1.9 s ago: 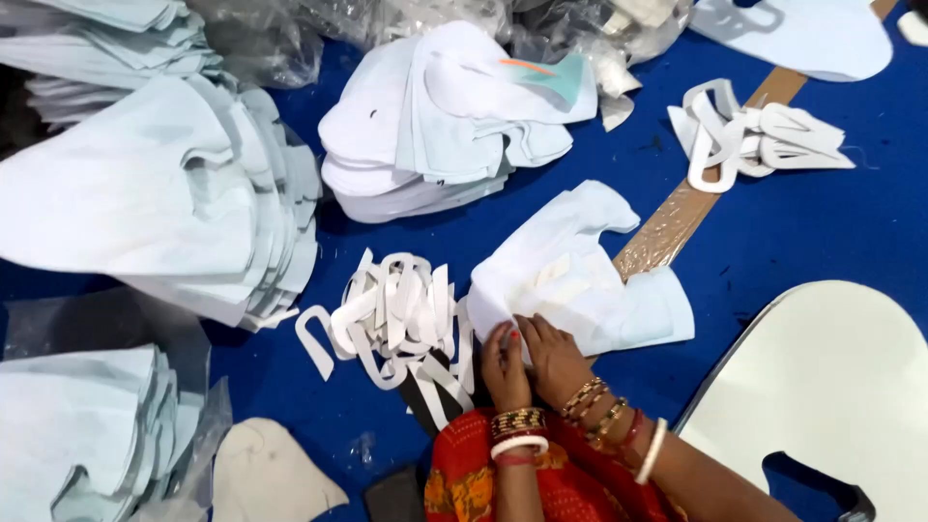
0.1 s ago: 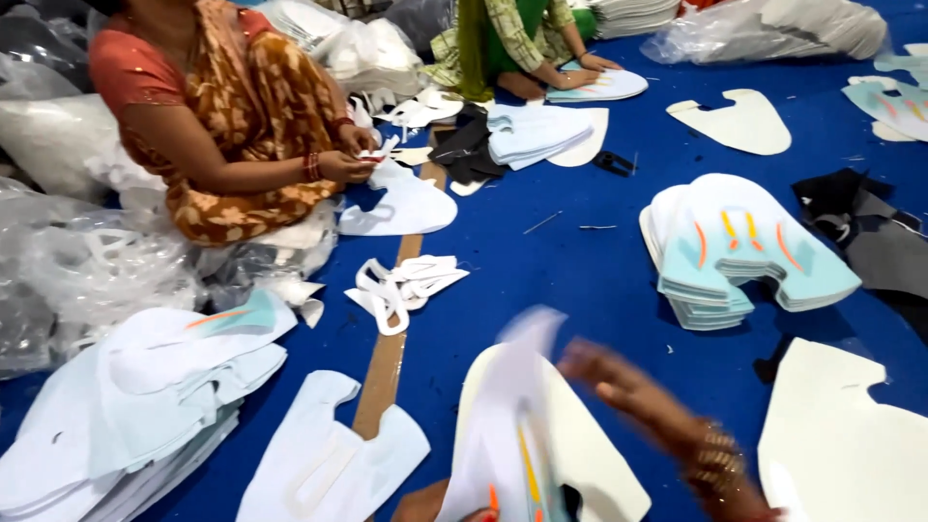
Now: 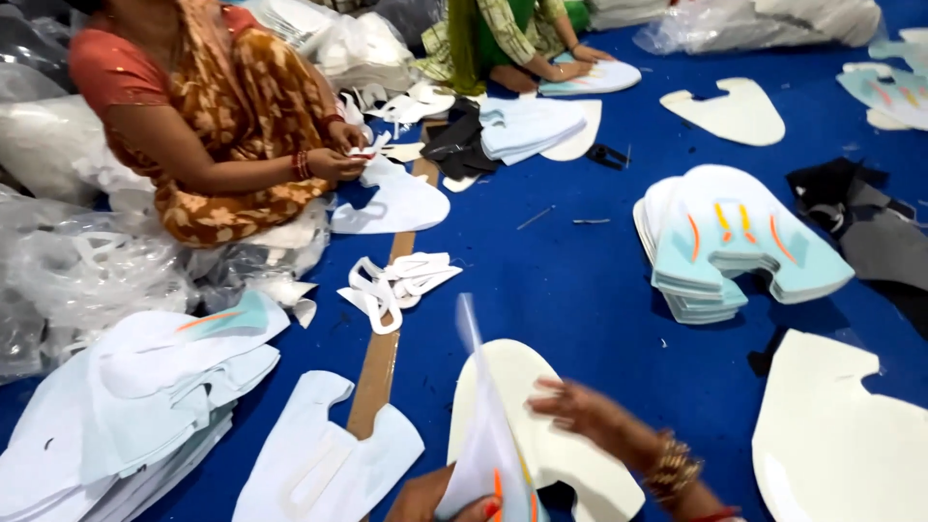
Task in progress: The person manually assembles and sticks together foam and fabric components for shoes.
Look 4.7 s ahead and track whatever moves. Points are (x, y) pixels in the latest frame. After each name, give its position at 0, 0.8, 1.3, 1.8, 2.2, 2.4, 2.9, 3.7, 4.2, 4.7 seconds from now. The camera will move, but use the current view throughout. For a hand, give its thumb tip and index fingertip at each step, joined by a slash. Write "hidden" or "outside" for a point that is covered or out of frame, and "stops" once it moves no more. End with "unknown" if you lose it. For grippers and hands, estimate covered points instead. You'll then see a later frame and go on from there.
white and teal printed fabric shoe upper: (490, 442) (507, 409) stops
left hand: (495, 504)/(497, 466) (457, 441)/(437, 408) (462, 449)/(441, 418) (461, 448)/(442, 415) (462, 448)/(442, 416) (462, 448)/(441, 416) (463, 447)/(439, 416) (461, 446)/(436, 415) (465, 448)/(436, 407) (471, 514)/(462, 498)
right hand: (576, 403)/(539, 384) (565, 434)/(577, 397) (561, 440)/(566, 406) (560, 438)/(567, 406) (560, 439)/(572, 400) (567, 459)/(572, 388) (590, 475)/(576, 453) (538, 469)/(542, 419) (505, 437)/(502, 395) (490, 469)/(495, 397)

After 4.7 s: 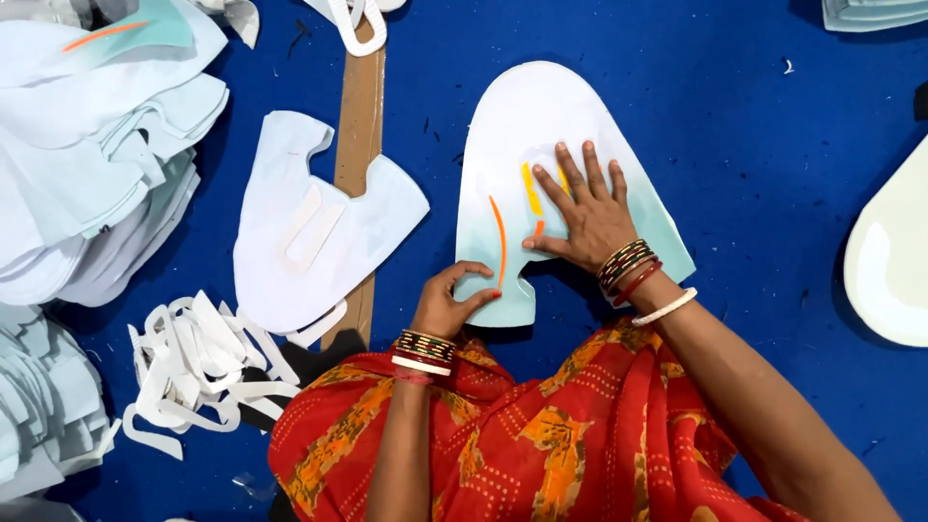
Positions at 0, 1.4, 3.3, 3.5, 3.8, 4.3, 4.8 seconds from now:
white and teal printed fabric shoe upper: (551, 193) (551, 150) (551, 150) (551, 150) (551, 150) hidden hidden
cream foam shoe cutout: (892, 254) (892, 254) hidden (856, 192) (755, 252) (532, 176) (520, 175)
left hand: (499, 294)/(490, 278) (566, 230)/(517, 180) unknown
right hand: (523, 250)/(537, 167) (556, 213)/(552, 166) unknown

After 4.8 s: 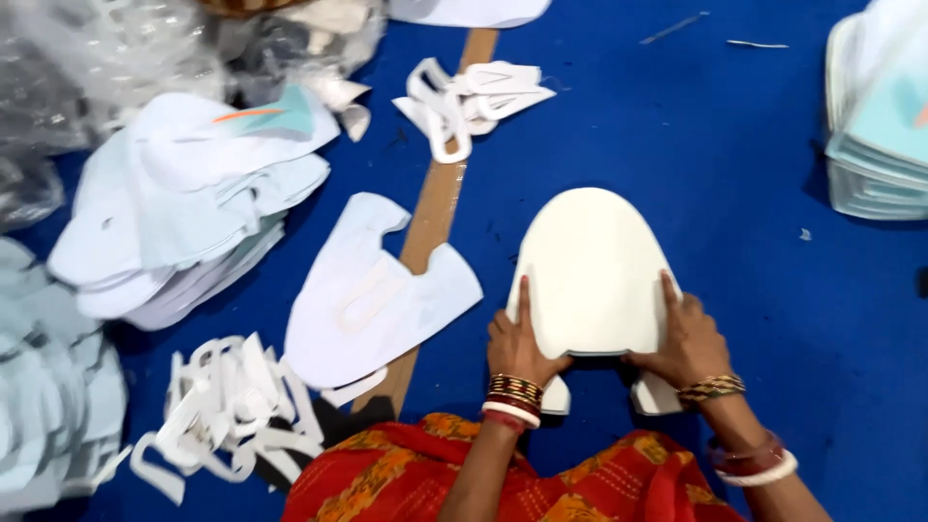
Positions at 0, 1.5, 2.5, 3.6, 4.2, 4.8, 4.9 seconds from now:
cream foam shoe cutout: (592, 283) (619, 294) (619, 294) (619, 294) (619, 294) hidden hidden
white and teal printed fabric shoe upper: (371, 294) (362, 306) (317, 319) (706, 82) (600, 339) (584, 321) (587, 298)
white and teal printed fabric shoe upper: hidden hidden hidden (370, 334) (331, 317) stops
left hand: (571, 364)/(521, 277) (322, 368)/(328, 367) (339, 368)/(343, 360) (345, 378)/(286, 356) (542, 355)/(544, 332) (498, 318)/(479, 297) (510, 317)/(497, 293)
right hand: (627, 367)/(666, 272) (362, 381)/(358, 369) (385, 298)/(394, 299) outside (739, 175)/(677, 151) (618, 345)/(615, 302) (632, 323)/(638, 281)

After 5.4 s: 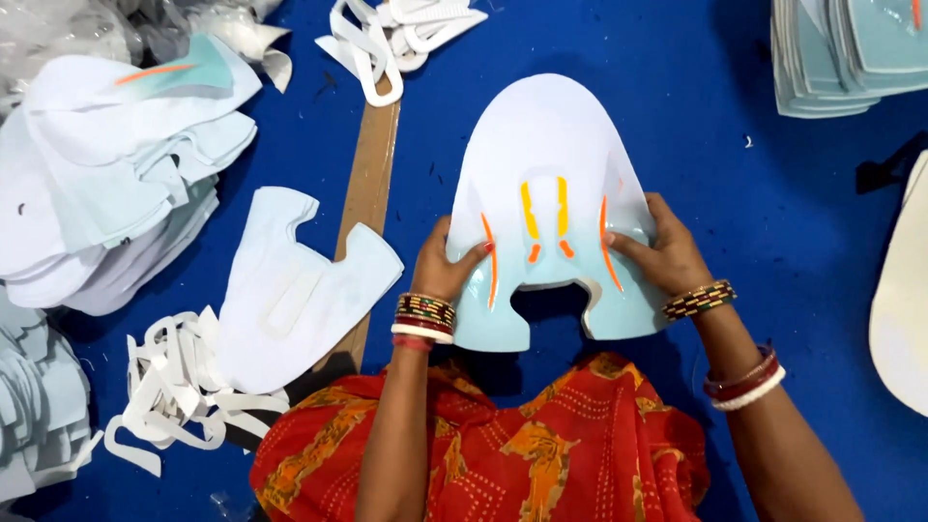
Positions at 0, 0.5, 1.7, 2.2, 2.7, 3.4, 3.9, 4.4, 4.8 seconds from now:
left hand: (495, 252)/(471, 225) (507, 262)/(472, 225) (531, 284)/(545, 240) (558, 311)/(578, 262) (596, 324)/(593, 267) (489, 279)/(469, 243) (491, 305)/(461, 266) (486, 330)/(481, 315) (492, 328)/(480, 312)
right hand: (607, 236)/(634, 202) (594, 247)/(622, 202) (593, 257)/(629, 208) (620, 302)/(616, 284) (623, 316)/(637, 307) (603, 284)/(626, 233) (550, 264)/(556, 220) stops

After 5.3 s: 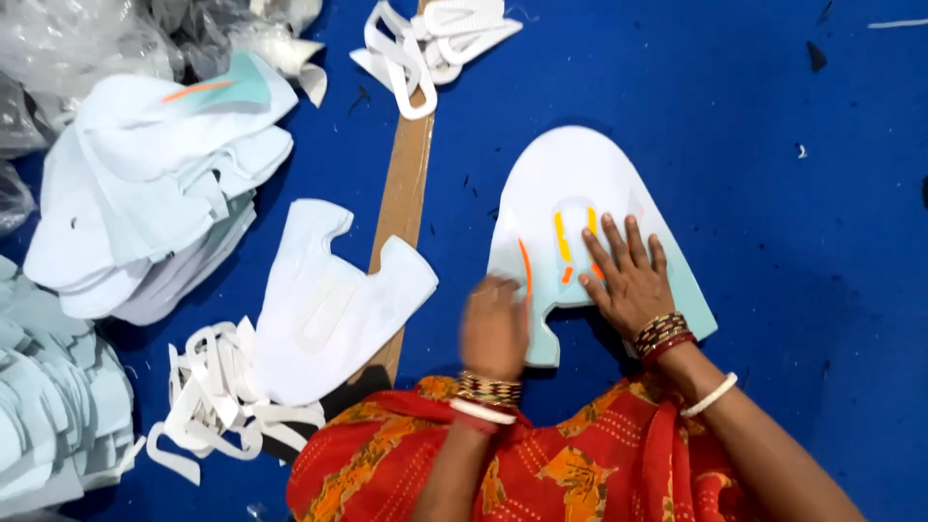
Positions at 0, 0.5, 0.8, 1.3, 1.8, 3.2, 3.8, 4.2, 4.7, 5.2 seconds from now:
cream foam shoe cutout: outside outside outside outside outside (564, 254) (531, 265) stops
white and teal printed fabric shoe upper: (331, 304) (331, 304) (331, 304) (331, 304) (331, 304) (331, 304) (373, 311) (352, 321) (343, 326) (339, 332)
left hand: (535, 310)/(521, 293) (556, 249)/(501, 213) (560, 256)/(499, 214) (562, 248)/(495, 209) (536, 238)/(486, 194) (511, 286)/(478, 261) (312, 391)/(283, 413) (304, 413)/(293, 424) (320, 413)/(321, 419) (309, 425)/(312, 430)
right hand: (584, 279)/(587, 232) (581, 264)/(583, 218) (529, 193)/(523, 151) (625, 153)/(656, 125) outside (651, 269)/(668, 235) (475, 319)/(457, 295) (369, 389)/(354, 375) (337, 427)/(331, 419) (333, 429)/(330, 420)

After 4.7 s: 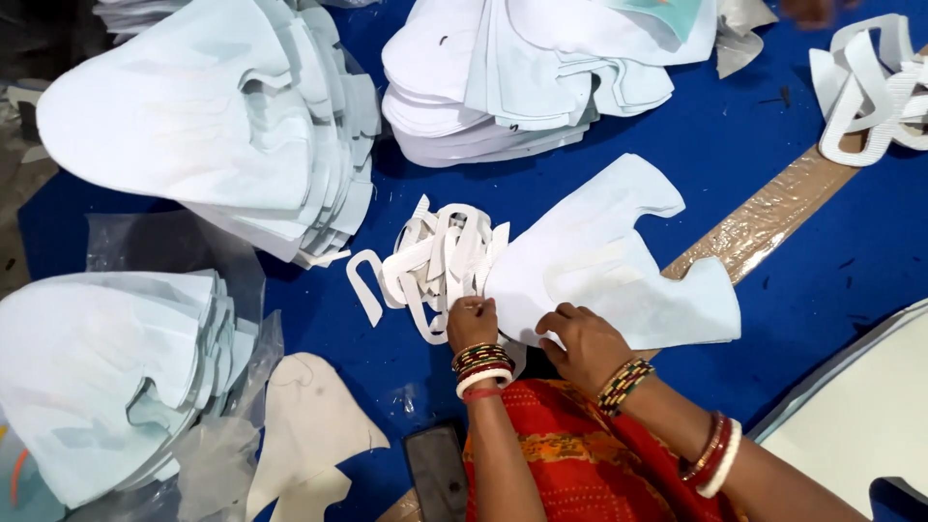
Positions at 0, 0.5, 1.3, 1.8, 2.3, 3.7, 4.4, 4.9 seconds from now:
white and teal printed fabric shoe upper: (602, 268) (605, 273) (648, 269) outside hidden (833, 436) (819, 424) (817, 427)
left hand: (491, 300)/(484, 304) (495, 306)/(490, 312) (616, 312)/(607, 297) unknown
right hand: (548, 344)/(545, 333) (540, 341)/(538, 330) (703, 296)/(698, 294) outside unknown

